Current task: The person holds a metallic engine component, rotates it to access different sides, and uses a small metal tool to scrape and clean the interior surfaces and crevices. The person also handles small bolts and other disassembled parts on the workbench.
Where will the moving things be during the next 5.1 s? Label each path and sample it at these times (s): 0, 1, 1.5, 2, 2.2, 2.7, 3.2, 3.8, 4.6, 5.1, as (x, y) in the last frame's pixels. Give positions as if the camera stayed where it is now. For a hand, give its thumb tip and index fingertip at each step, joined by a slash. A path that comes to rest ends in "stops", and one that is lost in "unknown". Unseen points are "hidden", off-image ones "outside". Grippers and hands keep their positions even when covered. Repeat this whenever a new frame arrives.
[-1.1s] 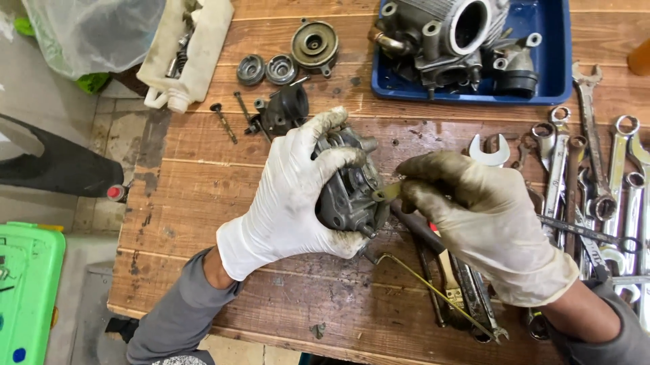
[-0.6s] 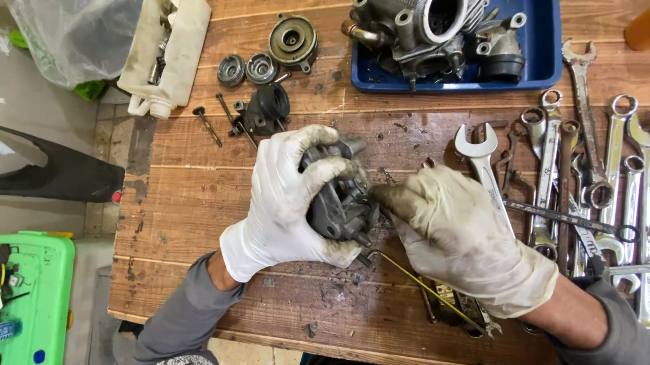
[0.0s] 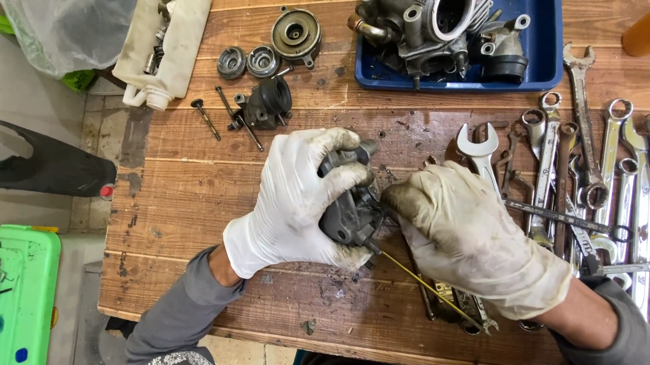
dark gray metal engine cover: (348, 201) (353, 200) (359, 204) (358, 205) (359, 206) (361, 207) (363, 211) (357, 207) stops
small flat metal scraper: (380, 201) hidden hidden hidden hidden hidden hidden hidden hidden (395, 200)
left hand: (372, 249)/(363, 171) (381, 261)/(374, 178) (381, 262)/(385, 183) (383, 262)/(384, 184) (385, 263)/(385, 184) (385, 266)/(387, 187) (389, 271)/(393, 189) (380, 266)/(385, 188) (382, 266)/(380, 188) (382, 275)/(384, 199)
right hand: (404, 204)/(391, 192) (403, 202)/(395, 187) (419, 206)/(409, 205) (423, 208)/(412, 213) (428, 213)/(410, 210) (417, 209)/(405, 205) (402, 210)/(401, 216) (400, 212)/(396, 206) (399, 203)/(407, 218) (431, 235)/(416, 232)

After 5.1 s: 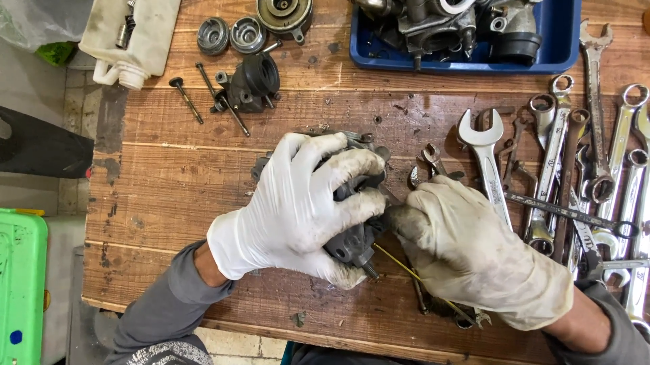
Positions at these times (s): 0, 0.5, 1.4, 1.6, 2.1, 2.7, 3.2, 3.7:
dark gray metal engine cover: (349, 206) (350, 207) (353, 206) (353, 206) (348, 207) (322, 200) (295, 191) (288, 184)
small flat metal scraper: (390, 197) hidden hidden hidden hidden (368, 206) hidden hidden
left hand: (373, 284)/(378, 198) (375, 291)/(382, 198) (372, 279)/(387, 191) (373, 281)/(391, 190) (373, 280)/(393, 189) (344, 198)/(335, 145) (327, 244)/(289, 151) (304, 265)/(288, 155)
right hand: (428, 234)/(411, 232) (411, 213)/(401, 212) (426, 220)/(411, 222) (419, 224)/(406, 221) (431, 223)/(410, 216) (394, 215)/(387, 203) (362, 240)/(347, 208) (400, 253)/(395, 245)

